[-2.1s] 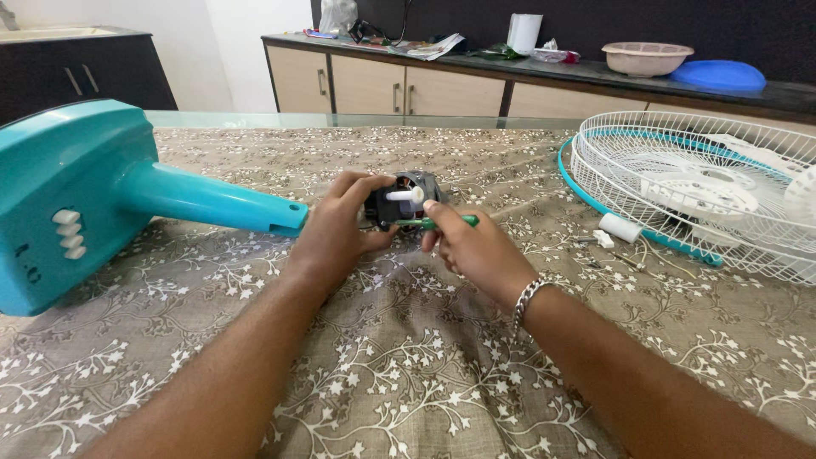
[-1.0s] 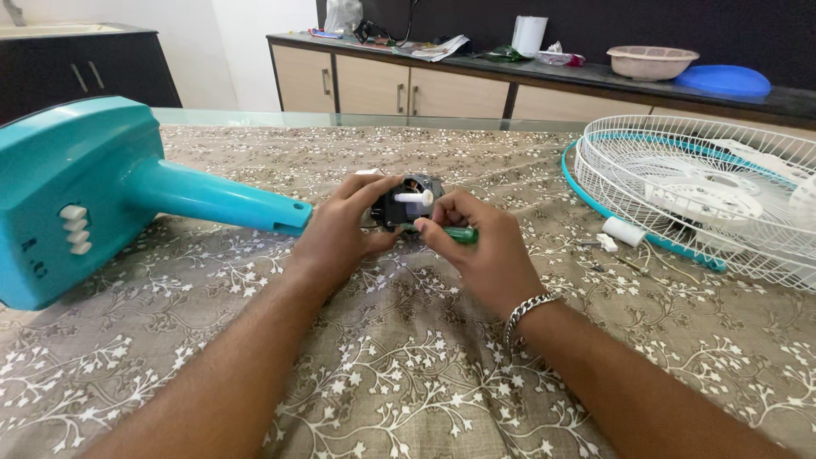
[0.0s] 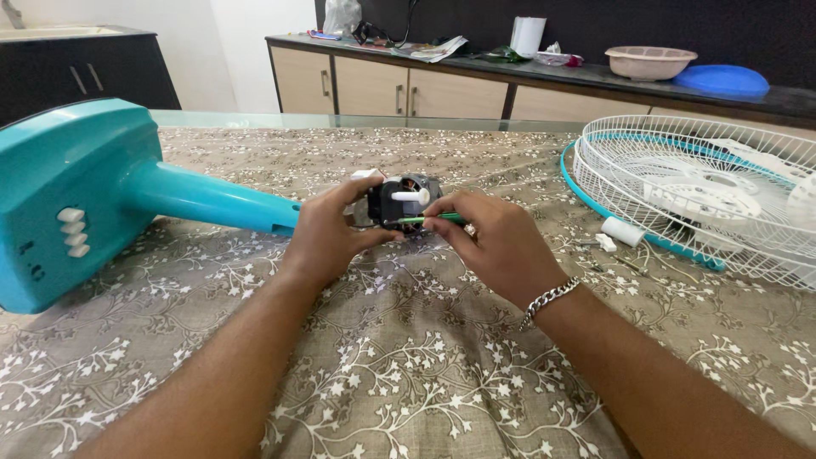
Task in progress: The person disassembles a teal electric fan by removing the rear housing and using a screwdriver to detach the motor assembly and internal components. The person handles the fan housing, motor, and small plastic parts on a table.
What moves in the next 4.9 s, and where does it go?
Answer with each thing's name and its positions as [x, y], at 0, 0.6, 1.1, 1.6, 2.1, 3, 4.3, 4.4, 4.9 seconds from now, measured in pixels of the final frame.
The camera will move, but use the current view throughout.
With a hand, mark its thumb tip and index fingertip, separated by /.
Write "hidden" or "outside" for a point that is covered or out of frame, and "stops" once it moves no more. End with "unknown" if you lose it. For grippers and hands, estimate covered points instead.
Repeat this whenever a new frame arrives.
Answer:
green-handled screwdriver: [437, 219] [433, 225] [439, 224] [433, 217] [437, 227] [440, 221] [438, 220] [439, 220] [416, 241]
left hand: [399, 239]/[381, 176] [401, 238]/[383, 177] [397, 237]/[388, 205] [397, 234]/[394, 220] [398, 243]/[398, 214] [401, 242]/[400, 212] [401, 247]/[397, 218] [399, 251]/[398, 217] [402, 240]/[405, 209]
right hand: [428, 227]/[433, 217] [439, 216]/[438, 225] [427, 230]/[426, 219] [458, 188]/[440, 217] [437, 220]/[446, 256] [427, 227]/[437, 220] [450, 204]/[438, 239] [450, 209]/[439, 238] [416, 257]/[430, 248]

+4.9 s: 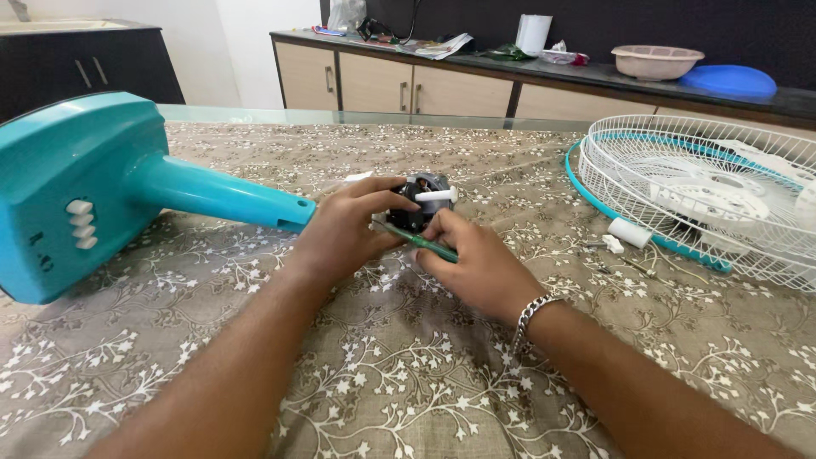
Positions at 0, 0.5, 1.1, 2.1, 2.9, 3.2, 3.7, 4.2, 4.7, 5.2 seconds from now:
fan motor with black gearbox and white knob: [418, 201] [407, 205] [409, 204] [409, 206] [406, 209] [411, 203] [395, 185] [398, 191] [394, 195] [392, 195]
green-handled screwdriver: [421, 241] [425, 242] [433, 244] [431, 230] [442, 212] [449, 180] [430, 171] [429, 190] [412, 186] [400, 182]
left hand: [406, 240]/[409, 209] [395, 242]/[396, 183] [394, 241]/[396, 185] [397, 243]/[396, 186] [416, 248]/[404, 181] [418, 238]/[402, 179] [406, 216]/[373, 174] [409, 223]/[377, 179] stops
right hand: [420, 257]/[435, 248] [435, 241]/[434, 275] [445, 232]/[447, 274] [440, 219]/[443, 235] [423, 221]/[453, 192] [443, 186]/[446, 179] [415, 171]/[418, 166] [408, 196]/[413, 192] [389, 199]/[399, 180] [378, 187]/[375, 147]

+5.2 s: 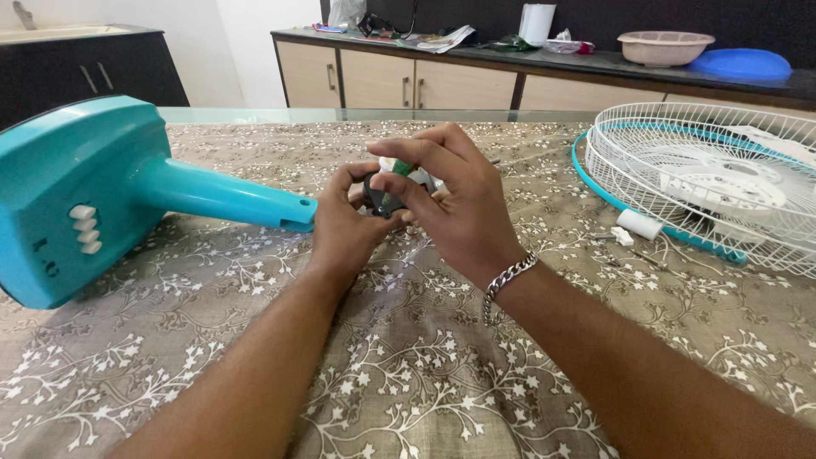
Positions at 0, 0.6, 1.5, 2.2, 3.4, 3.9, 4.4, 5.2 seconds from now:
fan motor with black gearbox and white knob: [393, 190] [390, 191] [391, 193] [392, 192] [406, 187] [405, 200] [413, 198] [415, 200]
green-handled screwdriver: [398, 176] [394, 179] [399, 176] [403, 183] [475, 156] [453, 199] stops
left hand: [411, 217]/[379, 170] [412, 219]/[379, 173] [414, 221]/[375, 173] [410, 219]/[381, 173] [426, 218]/[386, 170] [413, 236]/[400, 180] [416, 234]/[413, 171] [408, 242]/[412, 174]
right hand: [376, 182]/[372, 141] [385, 185]/[379, 139] [392, 178]/[382, 123] [386, 192]/[382, 155] [468, 143]/[474, 118] [418, 208]/[421, 192] [413, 221]/[432, 209] [409, 227]/[427, 208]

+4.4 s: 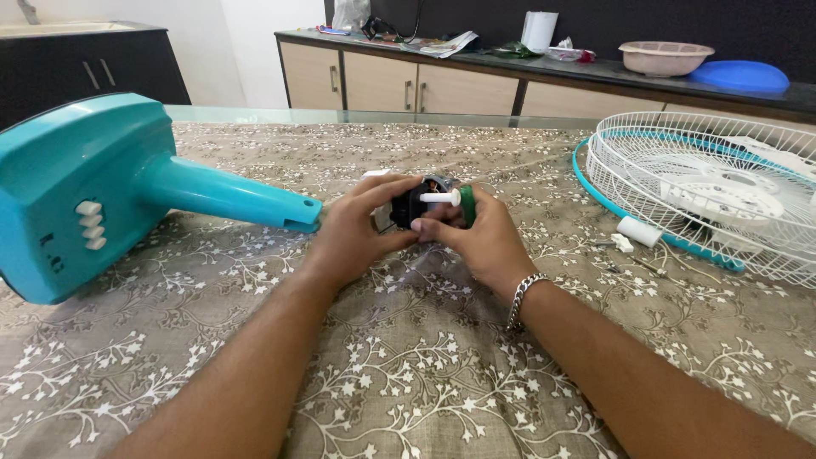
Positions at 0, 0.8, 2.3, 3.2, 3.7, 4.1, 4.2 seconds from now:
green-handled screwdriver: [467, 207] [465, 207] [495, 200] [451, 196] [445, 202] [439, 192] [440, 190]
left hand: [421, 238]/[421, 176] [413, 246]/[420, 178] [421, 247]/[416, 191] [412, 218]/[393, 169] stops
right hand: [419, 225]/[438, 214] [416, 231]/[433, 212] [515, 166]/[497, 176] [447, 195]/[449, 189] [435, 203]/[436, 192] [439, 193]/[447, 154] [443, 189]/[448, 160]

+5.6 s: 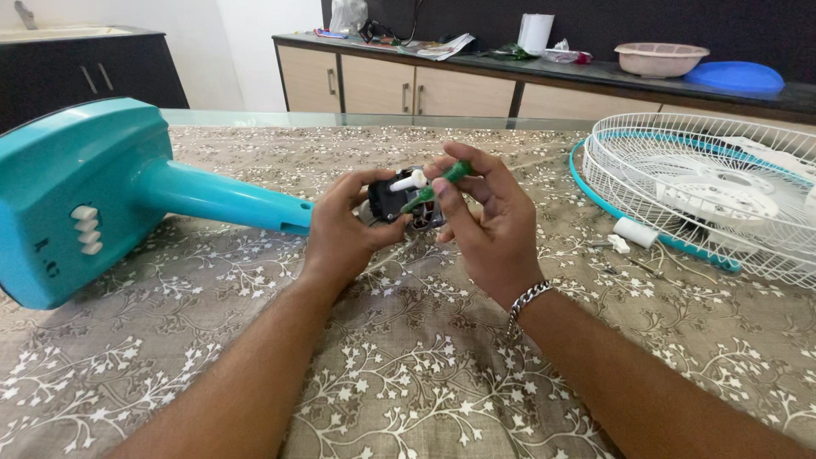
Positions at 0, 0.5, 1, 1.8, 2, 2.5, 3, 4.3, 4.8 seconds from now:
green-handled screwdriver: [435, 186] [478, 213] [446, 225] [431, 228] [434, 228] [436, 226] [437, 226] [456, 188] [454, 189]
left hand: [406, 224]/[389, 176] [413, 227]/[402, 177] [411, 238]/[411, 182] [410, 244]/[418, 185] [410, 248]/[419, 187] [409, 245]/[419, 182] [410, 247]/[419, 182] [423, 225]/[405, 171] [422, 225]/[403, 174]
right hand: [442, 193]/[448, 153] [498, 157]/[481, 167] [409, 235]/[422, 243] [410, 230]/[410, 237] [418, 230]/[415, 240] [417, 233]/[415, 234] [420, 236]/[417, 229] [444, 187]/[464, 180] [438, 188]/[466, 173]

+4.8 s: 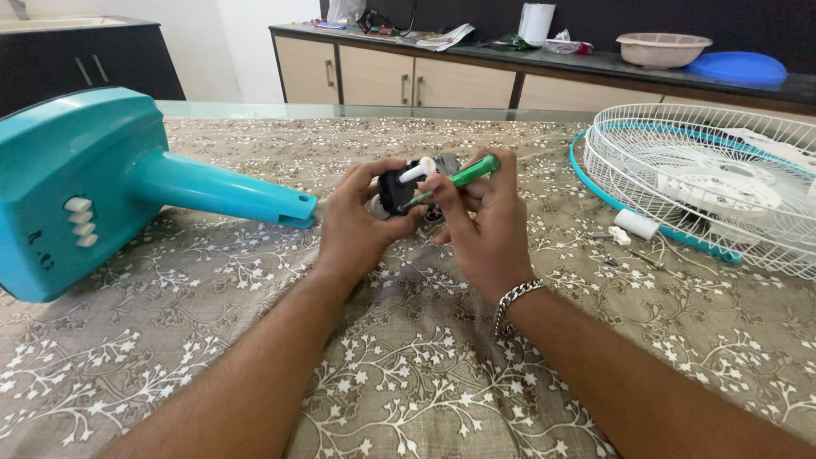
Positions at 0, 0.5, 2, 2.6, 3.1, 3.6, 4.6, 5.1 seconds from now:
green-handled screwdriver: [455, 180] [455, 185] [436, 180] [443, 172] [455, 192] [455, 238] [420, 227] [428, 264]
left hand: [422, 216]/[403, 165] [420, 212]/[400, 161] [415, 207]/[393, 160] [417, 207]/[397, 158] [400, 213]/[386, 159] [414, 220]/[398, 158] [405, 216]/[415, 167] [410, 218]/[417, 171]
right hand: [439, 178]/[468, 163] [437, 181]/[466, 170] [430, 182]/[432, 138] [446, 175]/[458, 114] [447, 198]/[463, 146] [451, 218]/[436, 223] [414, 224]/[409, 237] [418, 221]/[417, 227]

